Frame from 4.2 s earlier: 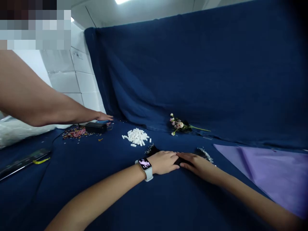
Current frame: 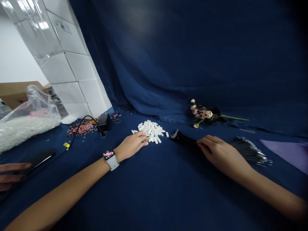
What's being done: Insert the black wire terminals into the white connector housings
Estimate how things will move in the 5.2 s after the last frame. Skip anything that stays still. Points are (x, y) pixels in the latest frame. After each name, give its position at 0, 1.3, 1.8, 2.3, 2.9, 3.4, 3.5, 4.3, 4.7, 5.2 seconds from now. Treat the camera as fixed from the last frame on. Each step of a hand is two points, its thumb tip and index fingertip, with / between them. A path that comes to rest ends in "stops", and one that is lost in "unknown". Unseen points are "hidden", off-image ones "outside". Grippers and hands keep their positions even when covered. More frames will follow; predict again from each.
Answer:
white connector housing: hidden (166, 161) (163, 158) (162, 150) (158, 156) (183, 150) (196, 148) (215, 153) (220, 160) (221, 162)
thin black wire with metal terminals: hidden hidden hidden hidden (207, 180) (267, 172) (305, 183) hidden hidden hidden
left hand: (148, 144)/(148, 143) (179, 173)/(167, 156) (180, 173)/(172, 165) (174, 157)/(171, 152) (163, 161)/(163, 159) (197, 156)/(190, 154) (213, 155)/(204, 152) (242, 169)/(226, 148) (250, 177)/(230, 154) (247, 177)/(233, 157)
right hand: (197, 144)/(197, 142) (250, 154)/(235, 143) unknown

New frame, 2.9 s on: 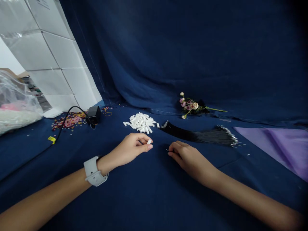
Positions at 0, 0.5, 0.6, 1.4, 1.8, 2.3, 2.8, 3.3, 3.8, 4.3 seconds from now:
white connector housing: (150, 142) (173, 129) (184, 125) (199, 126) (203, 131) (204, 133) (202, 135) (208, 136) (209, 141) (211, 146)
thin black wire with metal terminals: (193, 160) (239, 140) (264, 142) (304, 149) (297, 158) (290, 149) (279, 152) (286, 154) (290, 158) (279, 160)
left hand: (154, 146)/(154, 145) (184, 132)/(178, 133) (198, 129)/(191, 128) (220, 136)/(209, 121) (226, 141)/(211, 126) (224, 141)/(214, 127) (221, 144)/(213, 129) (226, 146)/(212, 132) (219, 156)/(221, 139) (224, 162)/(225, 146)
right hand: (169, 153)/(171, 153) (201, 141)/(197, 141) (212, 138)/(208, 140) (237, 135)/(237, 150) (230, 138)/(235, 152) (234, 131)/(227, 144) (228, 134)/(227, 154) (232, 132)/(236, 152) (236, 135)/(233, 154) (237, 141)/(224, 158)

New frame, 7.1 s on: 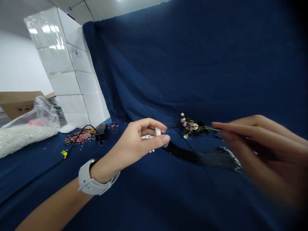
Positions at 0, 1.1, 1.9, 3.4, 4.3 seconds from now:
white connector housing: (158, 132) (180, 145) (186, 158) (192, 164) (194, 166)
thin black wire with metal terminals: (193, 146) (209, 153) (225, 161) hidden hidden
thin black wire with metal terminals: (229, 136) (239, 177) (242, 174) (239, 185) (240, 188)
left hand: (171, 136)/(167, 130) (193, 161)/(195, 164) (203, 170)/(199, 149) (208, 179)/(197, 159) (210, 179)/(198, 161)
right hand: (222, 135)/(213, 128) (209, 164)/(201, 163) (207, 159)/(209, 172) (229, 176)/(217, 175) (233, 179)/(222, 184)

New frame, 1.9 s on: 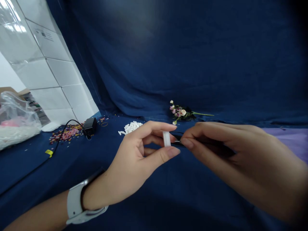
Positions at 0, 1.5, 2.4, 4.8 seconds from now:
white connector housing: (167, 139) (172, 144) (174, 146) (160, 131)
thin black wire with metal terminals: (217, 147) (214, 158) (215, 160) (194, 139)
left hand: (182, 148)/(178, 129) (186, 156)/(177, 138) (188, 156)/(178, 140) (171, 144)/(161, 131)
right hand: (187, 137)/(188, 149) (207, 150)/(196, 151) (211, 154)/(200, 159) (176, 136)/(174, 136)

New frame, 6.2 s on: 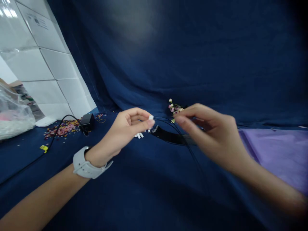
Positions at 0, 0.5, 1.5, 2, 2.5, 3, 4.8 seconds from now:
white connector housing: (151, 119) (115, 93) (120, 96) (121, 97) (135, 104) (139, 108) (154, 120)
thin black wire with metal terminals: (180, 133) (141, 113) (150, 117) (152, 115) (159, 111) (165, 113) (182, 112)
thin black wire with metal terminals: (182, 138) (142, 116) (151, 120) (153, 118) (160, 117) (166, 117) (183, 115)
thin black wire with metal terminals: hidden hidden (183, 136) (182, 138) (181, 143) (178, 155) (200, 138)
left hand: (157, 121)/(152, 117) (122, 93)/(119, 89) (126, 95)/(126, 92) (127, 95)/(126, 92) (141, 105)/(140, 100) (148, 111)/(147, 103) (160, 126)/(162, 114)
right hand: (177, 114)/(175, 117) (160, 138)/(163, 137) (160, 134)/(162, 131) unknown

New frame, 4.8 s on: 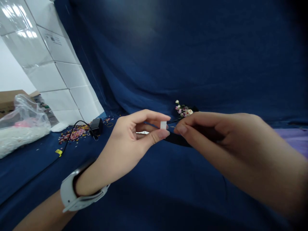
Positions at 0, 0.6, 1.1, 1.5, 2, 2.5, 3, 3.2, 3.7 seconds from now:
white connector housing: (163, 126) (169, 132) (169, 131) (165, 133) (160, 126) (159, 130) (145, 120) (142, 122) (130, 112)
thin black wire with metal terminals: (193, 117) (215, 117) (214, 115) (212, 112) (195, 120) (183, 126) (174, 130) (169, 134) (155, 123)
thin black wire with metal terminals: (193, 120) (216, 119) (215, 117) (211, 116) (194, 124) (181, 129) (171, 133) (167, 137) (155, 126)
thin black wire with metal terminals: (214, 144) (214, 147) (213, 146) (207, 148) (195, 138) (197, 140) (179, 125) (173, 125) (157, 127)
left hand: (170, 132)/(171, 119) (179, 141)/(172, 127) (176, 143)/(172, 129) (173, 144)/(164, 120) (169, 135)/(161, 120) (172, 140)/(166, 130) (153, 124)/(151, 115) (148, 123)/(148, 120) (132, 112)/(132, 106)
right hand: (177, 128)/(179, 141) (187, 136)/(187, 148) (185, 136)/(182, 147) (180, 136)/(174, 143) (169, 132)/(172, 136) (175, 133)/(177, 143) (181, 129)/(178, 122) (186, 119)/(185, 122) (173, 140)/(174, 139)

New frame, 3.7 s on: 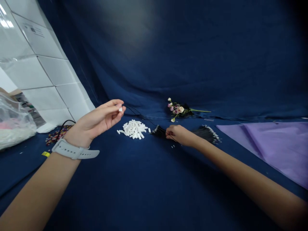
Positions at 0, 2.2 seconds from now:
left hand: (122, 109)/(122, 103) (153, 120)/(154, 126)
right hand: (165, 136)/(166, 135) (172, 128)/(167, 125)

